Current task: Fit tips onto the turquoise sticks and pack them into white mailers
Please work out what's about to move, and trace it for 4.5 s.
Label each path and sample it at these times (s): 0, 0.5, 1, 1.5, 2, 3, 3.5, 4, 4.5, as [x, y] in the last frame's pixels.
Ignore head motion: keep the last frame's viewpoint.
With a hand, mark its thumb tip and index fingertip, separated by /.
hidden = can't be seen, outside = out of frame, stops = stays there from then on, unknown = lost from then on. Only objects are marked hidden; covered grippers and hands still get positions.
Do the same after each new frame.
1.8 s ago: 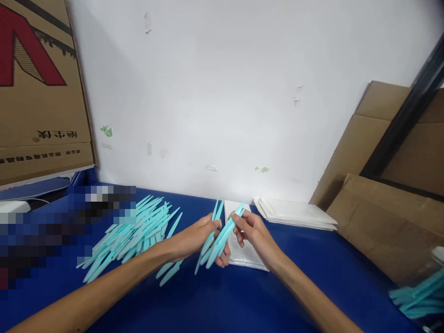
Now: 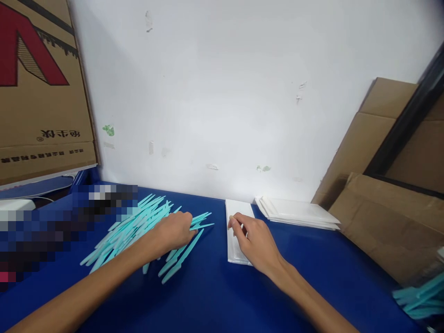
bunch of turquoise sticks: [182, 229] [190, 239] [193, 241] [204, 226] [214, 223] [220, 235] [220, 237] [221, 233] [218, 231]
white bubble mailer: [300, 210] [300, 210] [300, 210] [300, 210] [300, 210] [300, 210] [300, 210] [300, 210] [291, 209]
left hand: [196, 234]/[187, 235] [196, 246]/[193, 246] [201, 242]/[195, 242] [216, 209]/[215, 220] [224, 221]/[222, 226] [232, 244]/[228, 250] [236, 236]/[228, 253] [234, 234]/[218, 245] [234, 232]/[218, 245]
right hand: [232, 218]/[229, 231] [231, 220]/[229, 233] [231, 220]/[229, 233] [231, 221]/[230, 233] [219, 235]/[221, 210] [222, 237]/[226, 202] [229, 233]/[221, 205] [303, 215]/[290, 198] [294, 215]/[287, 210]

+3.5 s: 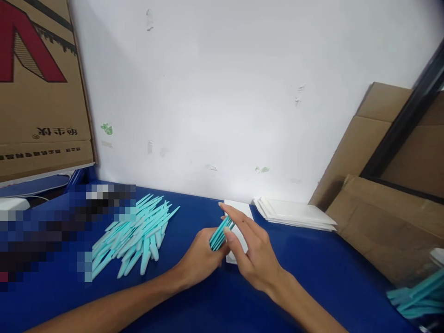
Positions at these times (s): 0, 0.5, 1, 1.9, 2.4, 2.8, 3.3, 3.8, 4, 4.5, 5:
bunch of turquoise sticks: [219, 238] [220, 233] [217, 231] [197, 205] [204, 208] [225, 209] [259, 190] [262, 190] [260, 191] [242, 190] [241, 192]
white bubble mailer: [298, 211] [298, 211] [290, 211] [235, 234] [244, 235] [244, 235] [247, 230] [237, 203] [226, 194] [204, 203] [208, 205]
left hand: [235, 236]/[227, 254] [233, 235]/[217, 246] [232, 233]/[217, 246] [215, 201]/[203, 222] [223, 222]/[214, 220] [227, 224]/[224, 231] [206, 227]/[200, 236] [201, 183]/[201, 179] [193, 171]/[186, 158] [193, 171]/[181, 146] [225, 214]/[229, 201]
right hand: [228, 233]/[221, 205] [301, 216]/[288, 199] [292, 216]/[285, 211] [240, 255]/[231, 225] [199, 194]/[189, 199] [227, 178]/[223, 202] [261, 160]/[261, 174] [262, 155]/[262, 177] [256, 158]/[255, 184] [228, 188]/[214, 176] [227, 193]/[231, 207]

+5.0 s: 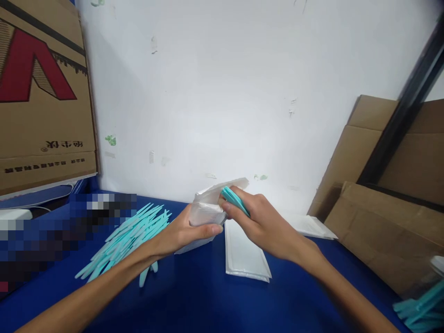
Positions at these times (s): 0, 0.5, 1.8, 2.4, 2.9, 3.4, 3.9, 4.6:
bunch of turquoise sticks: [237, 203] [317, 193] hidden hidden hidden hidden hidden hidden
white bubble mailer: [207, 215] [229, 229] [211, 215] [207, 276] [202, 278] [236, 257] [246, 240] [243, 239]
left hand: [223, 224]/[227, 211] [239, 245]/[243, 223] [221, 211]/[218, 209] [207, 223]/[210, 214] [207, 227]/[205, 233] [230, 253]/[246, 262] [229, 228]/[217, 242] [169, 224]/[156, 231]
right hand: [225, 204]/[229, 217] [358, 155]/[317, 186] [236, 180]/[231, 178] [231, 230]/[227, 226] [237, 244]/[228, 235] [251, 203]/[247, 205] [226, 204]/[226, 199] [240, 205]/[232, 204]

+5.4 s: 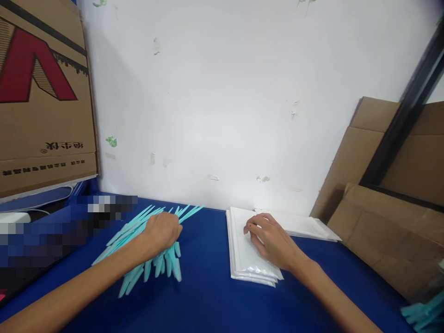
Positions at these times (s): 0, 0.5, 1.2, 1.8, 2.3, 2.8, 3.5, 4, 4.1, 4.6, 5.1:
bunch of turquoise sticks: [170, 225] [172, 211] [194, 226] [199, 229] [197, 244] [191, 244] stops
left hand: [177, 228]/[172, 237] [184, 198]/[182, 208] [202, 211]/[207, 219] [211, 225]/[214, 222] [210, 237]/[211, 238] [206, 231]/[208, 231] [210, 224]/[214, 237] [208, 225]/[215, 228] [208, 224]/[215, 227] [208, 228]/[216, 234] [208, 230]/[217, 234]
right hand: [254, 232]/[245, 235] [243, 228]/[233, 227] [187, 291]/[184, 264] [184, 282]/[184, 276] [191, 282]/[187, 266] [190, 287]/[187, 258] [194, 263]/[196, 276] [198, 255]/[199, 273] [199, 254]/[200, 273] [197, 255]/[200, 274] [201, 252]/[196, 270]

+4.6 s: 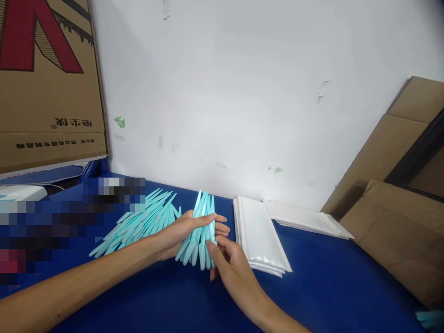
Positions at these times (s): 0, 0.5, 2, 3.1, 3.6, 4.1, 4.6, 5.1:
left hand: [218, 214]/[225, 220] [218, 216]/[227, 221] [222, 217]/[230, 222] [221, 222]/[230, 221] [220, 222]/[227, 220] [221, 223]/[231, 221] [221, 221]/[230, 221] [218, 214]/[230, 226]
right hand: [206, 239]/[208, 258] [211, 237]/[204, 253] [202, 247]/[200, 254] [216, 232]/[202, 253] [208, 237]/[198, 251] [197, 250]/[201, 258] [201, 249]/[201, 261] [208, 243]/[201, 238]

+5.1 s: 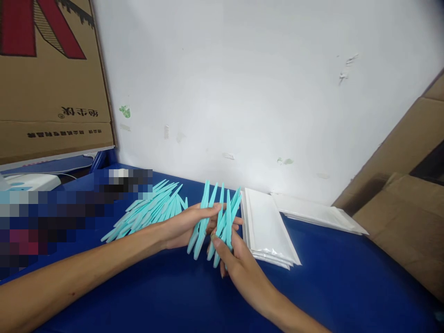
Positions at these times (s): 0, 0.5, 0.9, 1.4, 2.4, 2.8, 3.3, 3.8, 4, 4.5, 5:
bunch of turquoise sticks: [216, 225] [213, 224] [212, 224] [217, 224] [225, 224] [224, 225] [224, 225] [225, 224] [220, 225] stops
left hand: [226, 205]/[238, 217] [214, 228]/[240, 212] [213, 225]/[236, 209] [230, 212]/[238, 215] [223, 212]/[208, 221] [211, 198]/[197, 209] [200, 198]/[189, 206] [221, 199]/[215, 215] [238, 223]/[238, 228] [237, 224]/[242, 220] [239, 226]/[241, 228]
right hand: [215, 234]/[208, 228] [216, 233]/[207, 231] [217, 232]/[209, 224] [217, 231]/[209, 224] [220, 227]/[217, 223] [219, 229]/[217, 223] [219, 227]/[218, 230] [224, 227]/[217, 217] [221, 235]/[215, 218] [222, 234]/[216, 214] [221, 236]/[216, 218]

